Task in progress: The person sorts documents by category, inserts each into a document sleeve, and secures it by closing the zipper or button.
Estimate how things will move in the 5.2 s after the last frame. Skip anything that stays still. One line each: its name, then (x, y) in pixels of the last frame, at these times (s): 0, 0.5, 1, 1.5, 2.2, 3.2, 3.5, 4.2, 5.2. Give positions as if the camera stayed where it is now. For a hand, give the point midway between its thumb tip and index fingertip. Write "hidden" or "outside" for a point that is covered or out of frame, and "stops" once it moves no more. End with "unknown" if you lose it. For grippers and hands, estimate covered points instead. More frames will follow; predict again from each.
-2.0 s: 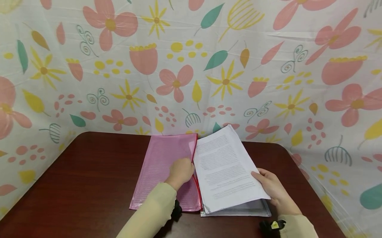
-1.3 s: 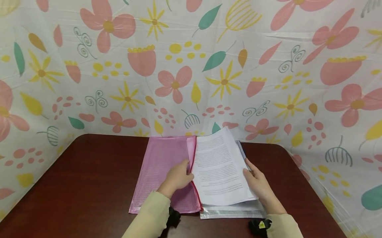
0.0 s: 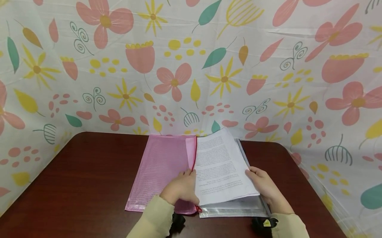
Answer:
stack of white printed papers: (219, 167) (219, 168) (221, 165) (218, 164) (213, 166) (212, 166) (212, 165) (206, 165) (205, 165)
left hand: (203, 187) (203, 175) (197, 178) (197, 176) (198, 175) (198, 173) stops
right hand: (251, 169) (251, 169) (254, 168) (252, 167) (244, 171) (242, 172) (242, 171) (236, 170) (229, 153)

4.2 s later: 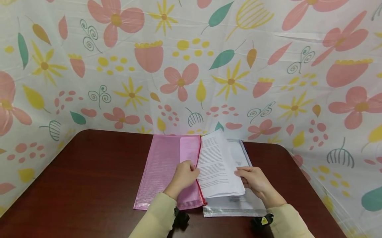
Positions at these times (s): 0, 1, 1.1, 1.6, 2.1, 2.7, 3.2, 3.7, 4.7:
stack of white printed papers: (211, 165) (209, 165) (209, 165) (210, 167) (210, 167) (209, 165) (204, 165) (199, 164) (191, 164)
right hand: (240, 170) (233, 154) (233, 153) (235, 157) (236, 157) (235, 153) (229, 154) (226, 154) (221, 153)

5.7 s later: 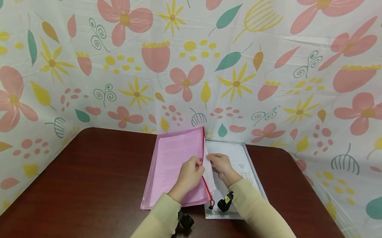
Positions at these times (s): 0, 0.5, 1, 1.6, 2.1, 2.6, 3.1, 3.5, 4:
stack of white printed papers: (182, 165) (179, 166) (176, 169) (175, 172) stops
left hand: (207, 167) (207, 166) (208, 170) (211, 192) stops
right hand: (213, 156) (211, 157) (217, 202) (220, 209) (216, 205) (214, 198) (214, 193) (213, 186) (213, 181)

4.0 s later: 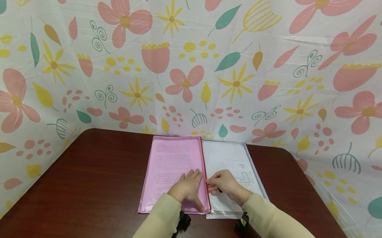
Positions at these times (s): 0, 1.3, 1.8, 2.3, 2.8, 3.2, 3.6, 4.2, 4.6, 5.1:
right hand: (213, 181) (211, 171) (211, 167) (210, 164) (209, 159) (209, 155) (208, 153) (206, 150) (208, 147) (209, 139)

